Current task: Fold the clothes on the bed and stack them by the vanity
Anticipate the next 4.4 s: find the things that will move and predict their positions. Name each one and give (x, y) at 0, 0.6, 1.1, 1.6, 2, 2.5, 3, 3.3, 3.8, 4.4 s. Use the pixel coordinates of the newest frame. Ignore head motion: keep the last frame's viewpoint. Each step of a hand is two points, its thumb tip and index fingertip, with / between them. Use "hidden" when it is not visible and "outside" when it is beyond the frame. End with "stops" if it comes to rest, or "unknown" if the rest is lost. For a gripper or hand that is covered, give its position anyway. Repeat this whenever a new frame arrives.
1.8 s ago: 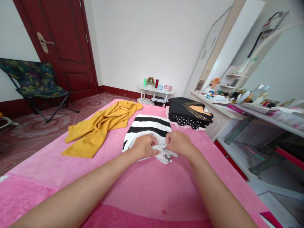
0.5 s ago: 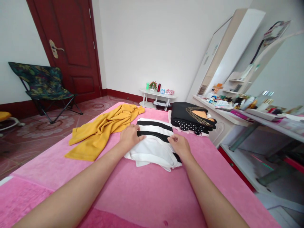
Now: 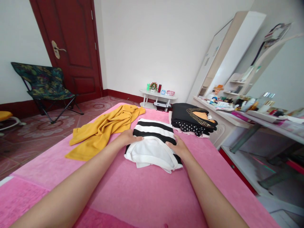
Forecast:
black and white striped garment: (153, 141) (164, 135) (165, 138) (183, 114) (192, 96) (186, 106) (187, 105) (183, 105) stops
left hand: (144, 138)/(137, 136) (170, 161)/(174, 155) (151, 137)/(150, 137) (153, 141)/(154, 143) (153, 143)/(156, 146) (153, 143)/(156, 146) stops

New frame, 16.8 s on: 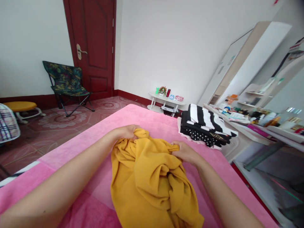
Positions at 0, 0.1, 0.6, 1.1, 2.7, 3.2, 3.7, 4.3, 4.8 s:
mustard yellow blouse: (152, 174) (155, 164) (150, 150) (147, 143) (146, 176) (146, 173) (145, 172) (145, 166) (149, 157)
left hand: (140, 138)/(143, 132) (141, 122)/(142, 116) (147, 168)/(156, 154) (130, 121)/(129, 122) (127, 156)/(131, 146) (135, 142)/(134, 139) (128, 134)/(129, 128) (140, 127)/(135, 121) (139, 116)/(136, 116)
right hand: (173, 151)/(172, 148) (181, 137)/(180, 133) (176, 167)/(173, 152) (163, 159)/(164, 151) (193, 159)/(194, 149) (198, 143)/(197, 142) (199, 152)/(198, 149) (177, 144)/(180, 142) (178, 139)/(181, 133)

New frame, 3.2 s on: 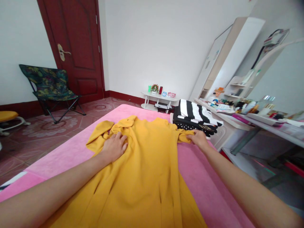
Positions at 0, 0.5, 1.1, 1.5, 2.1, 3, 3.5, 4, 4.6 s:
mustard yellow blouse: (140, 170) (139, 169) (140, 163) (143, 155) (148, 145) (144, 145) (147, 154) (145, 163) (145, 163)
left hand: (127, 142)/(126, 139) (120, 134)/(121, 129) (132, 126)/(127, 121) (130, 116)/(127, 116) (140, 132)/(141, 122) (95, 165)/(110, 163) (80, 172)/(87, 181) (134, 154)/(141, 156) (147, 139)/(144, 130)
right hand: (187, 136)/(187, 134) (188, 144)/(188, 141) (169, 139)/(171, 137) (169, 134)/(172, 128) (168, 140)/(167, 134) (191, 182)/(181, 174) (220, 214)/(206, 205) (161, 158)/(157, 155) unknown

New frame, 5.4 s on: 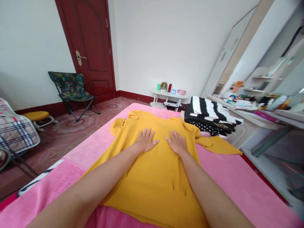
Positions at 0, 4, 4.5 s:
left hand: (159, 141)/(154, 132) (118, 149)/(113, 146) (127, 148)/(121, 147)
right hand: (167, 137)/(170, 131) (153, 132)/(153, 132) (166, 102)/(163, 102)

